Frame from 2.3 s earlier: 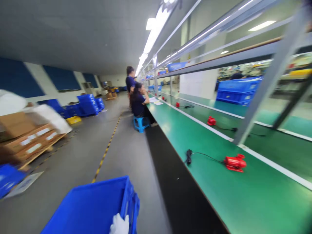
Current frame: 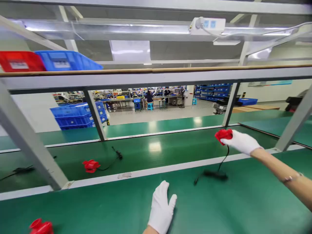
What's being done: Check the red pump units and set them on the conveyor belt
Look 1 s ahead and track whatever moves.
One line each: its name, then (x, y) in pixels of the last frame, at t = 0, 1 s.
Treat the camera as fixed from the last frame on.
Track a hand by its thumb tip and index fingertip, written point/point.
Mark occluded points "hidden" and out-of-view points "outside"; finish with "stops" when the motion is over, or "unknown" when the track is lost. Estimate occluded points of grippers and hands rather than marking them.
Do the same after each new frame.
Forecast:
red pump with black cord: (224, 136) (198, 144)
left hand: (171, 195)/(166, 183) (185, 194)/(185, 181)
right hand: (218, 138)/(222, 139) (219, 179)/(220, 172)

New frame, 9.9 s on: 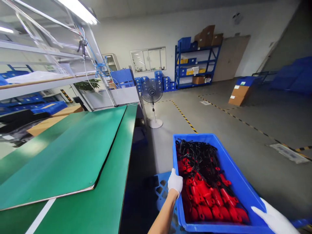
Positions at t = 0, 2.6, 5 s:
blue crate of red pumps: (214, 182) (164, 219) hidden
left hand: (182, 173)/(178, 171) outside unknown

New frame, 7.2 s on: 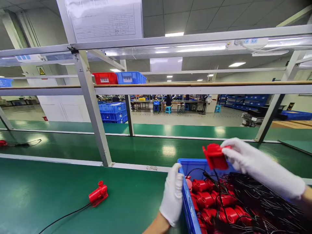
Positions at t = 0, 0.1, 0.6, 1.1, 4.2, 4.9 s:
red pump with black cord: (215, 157) (217, 129) (144, 142) (105, 148) stops
red pump with black cord: hidden hidden hidden hidden (239, 112) (201, 157)
left hand: (176, 176)/(176, 167) (156, 176)/(155, 170) (156, 184)/(155, 178) (154, 182)/(154, 177) (165, 178)/(162, 172) (192, 175)/(177, 152)
right hand: (221, 148)/(221, 151) (233, 119)/(231, 125) (154, 145)/(157, 142) (164, 153)/(166, 153) (244, 121)/(248, 126) (209, 163)/(208, 167)

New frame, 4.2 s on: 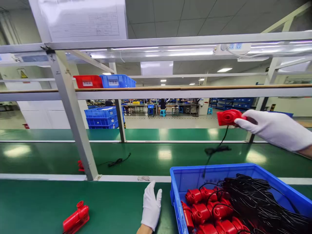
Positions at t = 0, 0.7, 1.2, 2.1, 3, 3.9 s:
red pump with black cord: (230, 118) (193, 170) (190, 180) (169, 166) (155, 174) (155, 174)
red pump with black cord: hidden hidden hidden hidden (191, 193) outside
left hand: (158, 190)/(154, 183) (184, 190)/(168, 162) (199, 194)/(182, 168) (152, 190)/(149, 183) (168, 186)/(171, 180) (181, 199)/(223, 223)
right hand: (236, 126)/(240, 131) (202, 175)/(202, 179) (196, 180)/(200, 189) (167, 163)/(169, 161) (192, 187)/(190, 186) (227, 228)/(211, 217)

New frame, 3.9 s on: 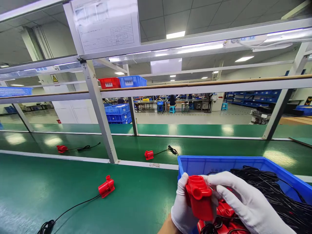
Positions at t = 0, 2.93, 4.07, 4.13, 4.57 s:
red pump with black cord: (199, 196) (111, 144) stops
red pump with black cord: hidden hidden (199, 184) (199, 184) (189, 180)
left hand: (184, 171)/(214, 187) (203, 221)/(205, 232) (185, 160)/(202, 166) (185, 160)/(201, 166) (180, 160)/(197, 162)
right hand: (216, 189)/(206, 183) (195, 211)/(196, 209) (205, 200)/(202, 172) (204, 201)/(203, 172) (212, 196)/(206, 188)

